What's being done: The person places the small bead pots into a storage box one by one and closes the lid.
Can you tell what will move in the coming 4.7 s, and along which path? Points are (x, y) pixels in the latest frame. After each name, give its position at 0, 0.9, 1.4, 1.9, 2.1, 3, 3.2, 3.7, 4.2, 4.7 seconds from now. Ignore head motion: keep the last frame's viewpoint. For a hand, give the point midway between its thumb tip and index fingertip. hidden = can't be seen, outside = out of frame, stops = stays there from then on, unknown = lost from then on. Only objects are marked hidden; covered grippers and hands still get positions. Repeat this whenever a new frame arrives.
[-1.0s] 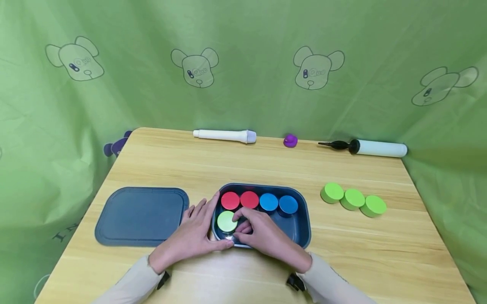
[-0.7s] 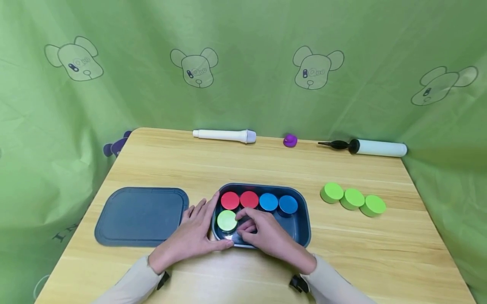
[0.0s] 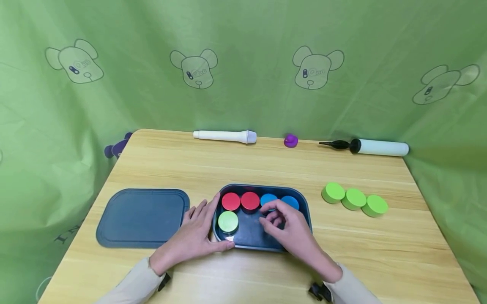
green bead pot: (375, 206) (375, 206) (375, 206) (377, 204) (377, 204) (380, 203) (374, 202) (347, 202) (321, 205) (296, 207)
right hand: (272, 215) (339, 202) (374, 200) (383, 200) (383, 201) (387, 202) (382, 201) (354, 202) (329, 204) (305, 206)

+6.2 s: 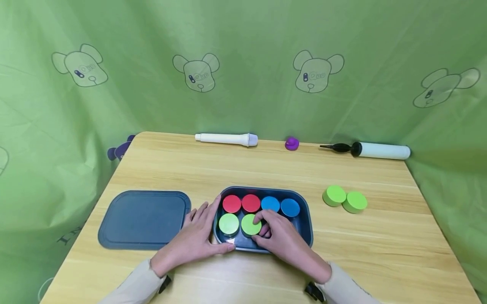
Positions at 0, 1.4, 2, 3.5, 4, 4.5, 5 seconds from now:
green bead pot: (355, 202) (355, 202) (357, 201) (362, 200) (322, 210) (295, 217) (277, 224)
right hand: (265, 230) (338, 198) (362, 197) (369, 199) (332, 209) (305, 217) (288, 227)

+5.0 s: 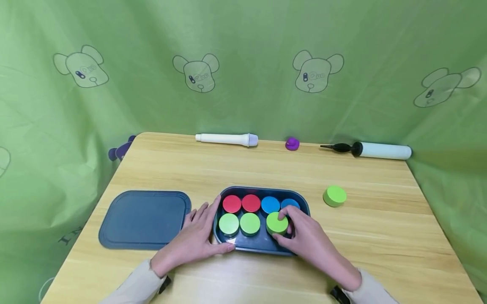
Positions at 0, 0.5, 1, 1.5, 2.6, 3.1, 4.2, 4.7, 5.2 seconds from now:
green bead pot: (335, 196) (335, 196) (335, 196) (335, 196) (335, 195) (336, 197) (301, 221) (293, 227) (292, 228)
right hand: (288, 227) (284, 232) (288, 228) (321, 204) (345, 193) (345, 195) (312, 223) (304, 230) (302, 232)

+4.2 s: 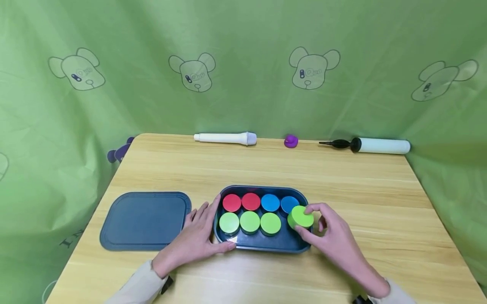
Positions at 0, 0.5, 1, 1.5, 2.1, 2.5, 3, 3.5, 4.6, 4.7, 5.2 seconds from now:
green bead pot: (301, 218) (293, 225) stops
dark blue box lid: (145, 220) (145, 220) (145, 220) (145, 220) (145, 220) (145, 220) (147, 222) (146, 219) (149, 203) (152, 202) (176, 199)
right hand: (312, 220) (304, 227) (302, 229) (305, 220) (308, 217) (309, 217) (309, 217) (307, 217) (308, 213) (309, 209) (304, 194)

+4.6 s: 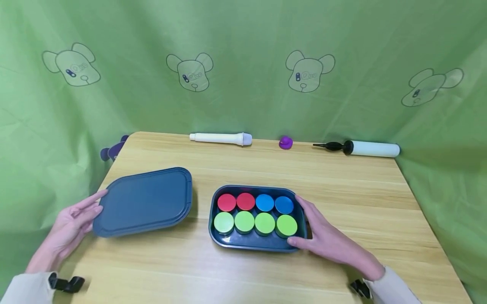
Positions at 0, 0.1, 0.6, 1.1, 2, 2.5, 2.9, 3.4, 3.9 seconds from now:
dark blue box lid: (144, 202) (147, 201) (173, 198) (202, 194) (237, 199) (254, 201) (260, 191) (265, 190) (258, 212)
left hand: (118, 199) (122, 197) (147, 189) (173, 183) (206, 185) (220, 187) (224, 192) (224, 190) (230, 204)
right hand: (302, 213) (304, 209) (299, 194) (278, 187) (294, 194) (309, 194) (318, 195) (324, 198) (311, 206)

